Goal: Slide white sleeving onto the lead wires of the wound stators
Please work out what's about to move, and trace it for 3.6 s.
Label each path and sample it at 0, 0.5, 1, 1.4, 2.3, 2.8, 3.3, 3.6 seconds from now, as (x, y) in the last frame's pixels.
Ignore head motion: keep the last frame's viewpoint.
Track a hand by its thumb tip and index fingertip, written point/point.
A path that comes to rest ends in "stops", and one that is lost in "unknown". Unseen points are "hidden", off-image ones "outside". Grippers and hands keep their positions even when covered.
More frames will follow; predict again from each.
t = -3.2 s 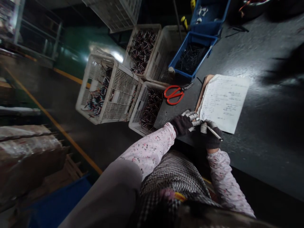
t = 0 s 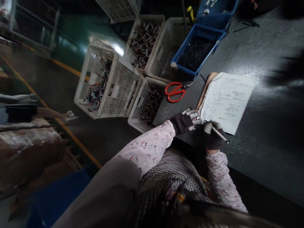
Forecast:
white pen: (218, 133) (218, 132) (224, 135) (218, 133) (219, 135) (220, 134) (232, 140) (231, 138)
right hand: (207, 122)/(206, 123) (207, 123)/(206, 122) (212, 124)/(210, 123) (208, 125)/(207, 123) (209, 125)/(208, 124) (210, 125)/(208, 124) (230, 128)/(235, 122) (228, 129)/(233, 126)

